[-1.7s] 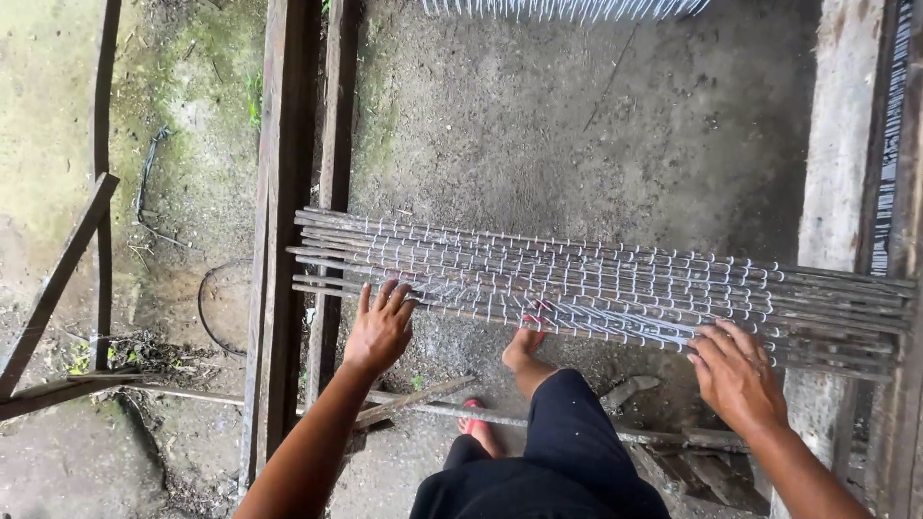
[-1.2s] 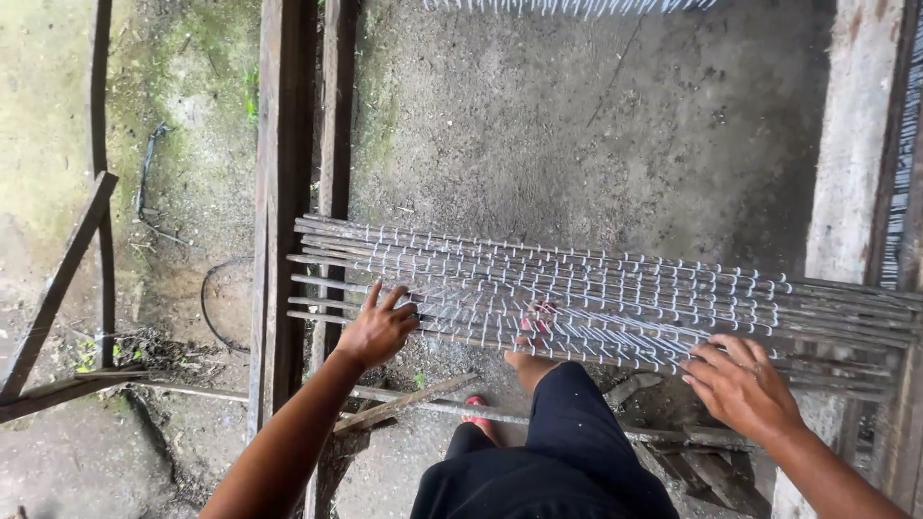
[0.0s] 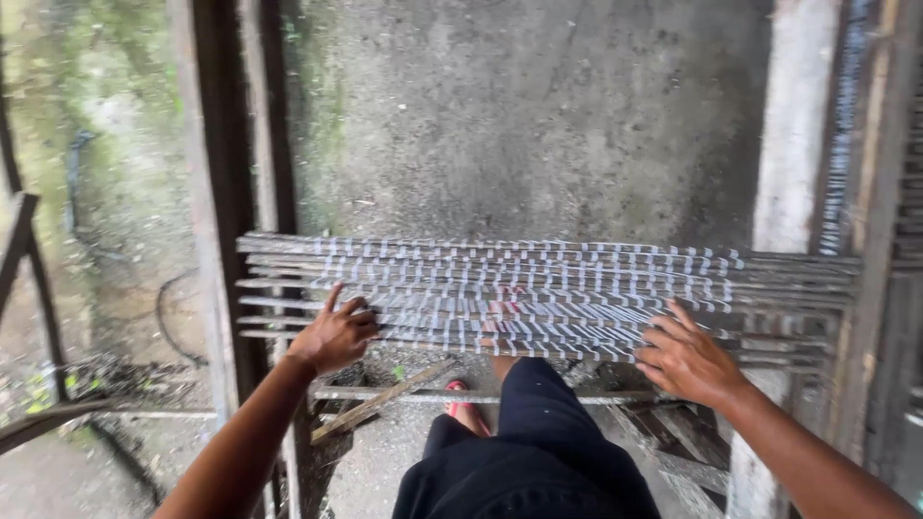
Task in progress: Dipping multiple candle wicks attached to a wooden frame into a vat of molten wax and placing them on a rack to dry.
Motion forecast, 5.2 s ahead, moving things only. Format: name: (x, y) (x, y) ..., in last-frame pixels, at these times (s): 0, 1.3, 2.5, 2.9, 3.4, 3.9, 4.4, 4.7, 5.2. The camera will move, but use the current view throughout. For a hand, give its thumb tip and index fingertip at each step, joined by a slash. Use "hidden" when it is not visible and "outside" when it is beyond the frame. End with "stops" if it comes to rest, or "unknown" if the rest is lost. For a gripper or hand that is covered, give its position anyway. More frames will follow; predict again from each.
bunch of wooden rods with wicks: (534, 320) (496, 357) outside outside outside outside outside outside outside
left hand: (366, 343)/(381, 335) (360, 378)/(370, 365) outside outside outside outside outside outside outside
right hand: (643, 368)/(642, 359) (640, 406)/(645, 402) outside outside outside outside outside outside outside

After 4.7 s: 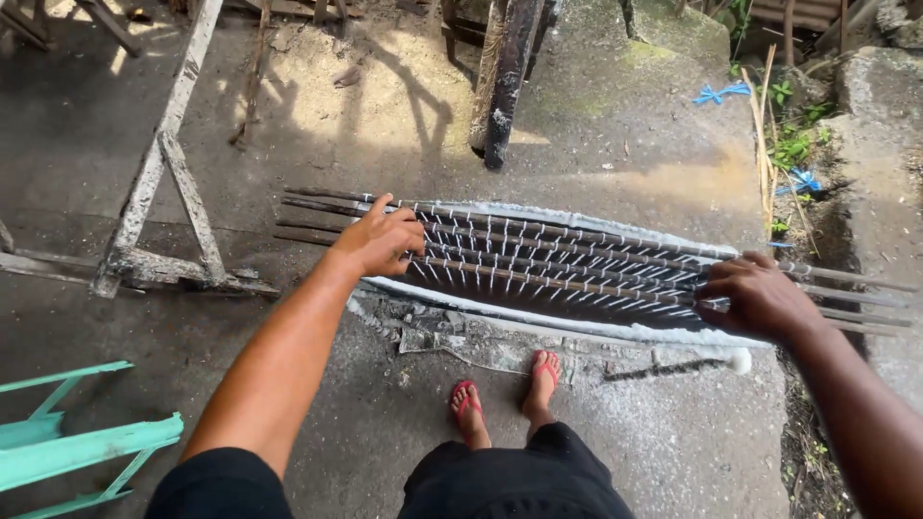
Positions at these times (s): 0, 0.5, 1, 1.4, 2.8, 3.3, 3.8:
bunch of wooden rods with wicks: (577, 259) (583, 215) (556, 255) (543, 268) (531, 159) (23, 388) outside
left hand: (405, 268)/(422, 257) (371, 233)/(387, 230) (408, 266)/(416, 261) (409, 280)/(417, 275) (342, 223)/(350, 210) (41, 507)/(12, 507) outside
right hand: (696, 317)/(689, 301) (789, 293)/(779, 279) (690, 311)/(689, 303) (660, 310)/(660, 306) unknown

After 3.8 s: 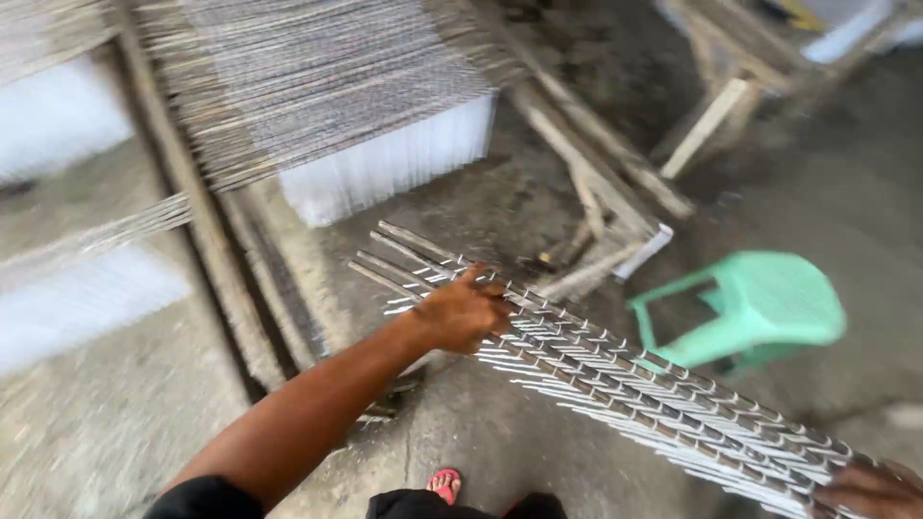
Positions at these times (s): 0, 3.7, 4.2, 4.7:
large batch of wooden rods with wicks: (43, 32) (43, 32) (43, 32) outside
right hand: (808, 492)/(795, 460) (198, 345)/(197, 327) (105, 274)/(114, 244) outside

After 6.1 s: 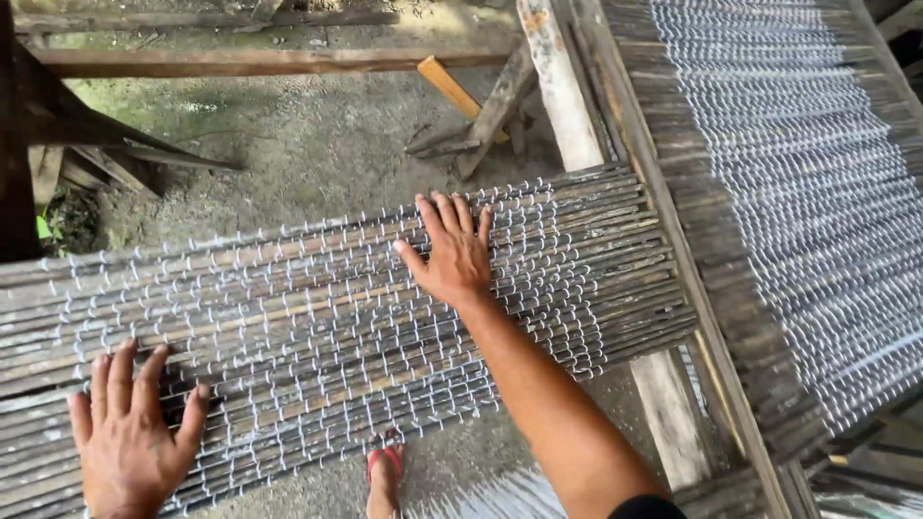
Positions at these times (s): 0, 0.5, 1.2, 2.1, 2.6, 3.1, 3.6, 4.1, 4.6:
bunch of wooden rods with wicks: hidden hidden hidden (461, 453) (463, 471) (439, 492) outside outside outside
large batch of wooden rods with wicks: (325, 339) (331, 358) (325, 361) (394, 364) (394, 364) (394, 364) (394, 364) (394, 364) hidden
left hand: (202, 387)/(159, 343) (206, 396)/(159, 354) (205, 421)/(166, 369) outside outside outside outside outside outside
right hand: (397, 241)/(420, 193) (398, 250)/(420, 202) (422, 255)/(437, 208) (559, 475)/(558, 462) (564, 488)/(563, 476) (559, 506)/(562, 495) outside outside outside

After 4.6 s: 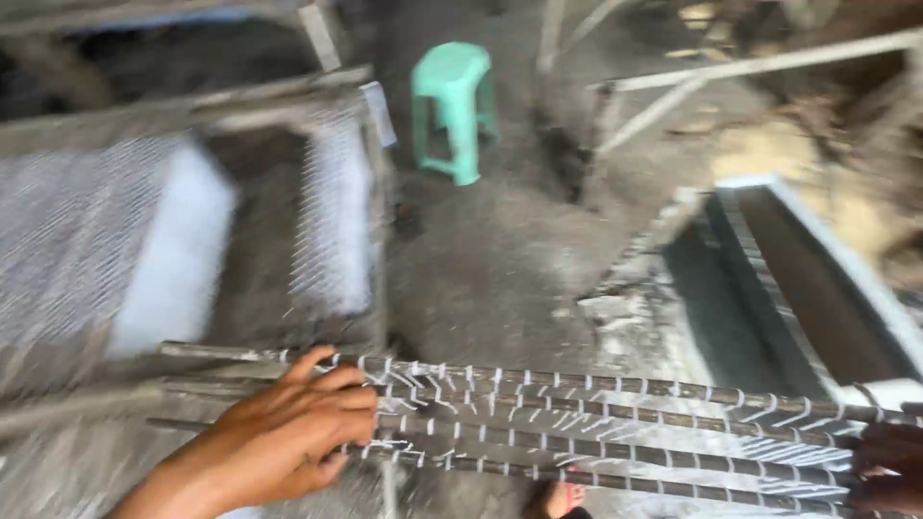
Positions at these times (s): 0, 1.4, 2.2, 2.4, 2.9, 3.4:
bunch of wooden rods with wicks: (606, 428) outside (915, 283) (886, 300) outside (872, 306)
left hand: (336, 457)/(350, 460) (849, 92)/(860, 98) (793, 177)/(802, 181) (777, 191)/(787, 204) (835, 127)/(842, 134) (771, 208)/(785, 211)
right hand: (848, 518)/(848, 500) outside outside (921, 425)/outside outside outside

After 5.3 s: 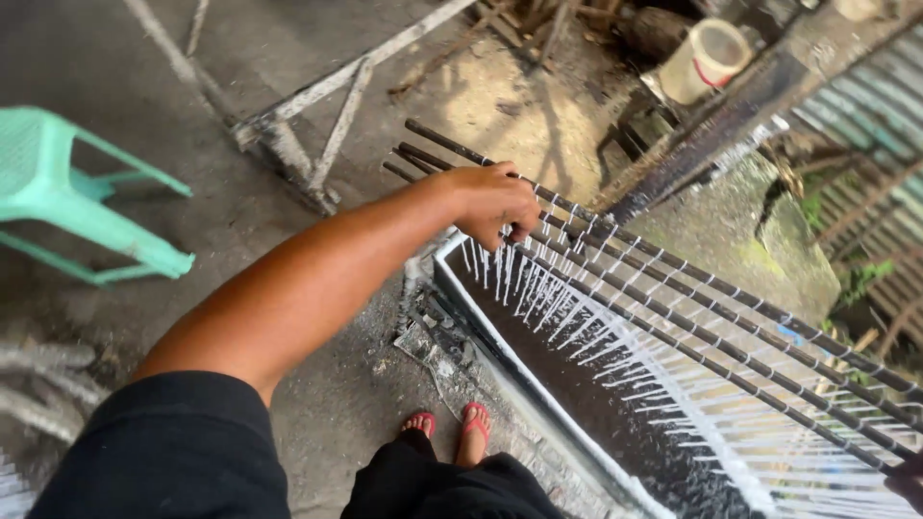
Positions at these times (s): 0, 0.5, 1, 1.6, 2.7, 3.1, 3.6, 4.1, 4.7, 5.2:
bunch of wooden rods with wicks: (678, 310) (446, 144) (2, 265) outside (54, 442) outside outside outside hidden hidden
left hand: (491, 241)/(505, 238) (148, 300)/(142, 291) outside outside outside outside unknown

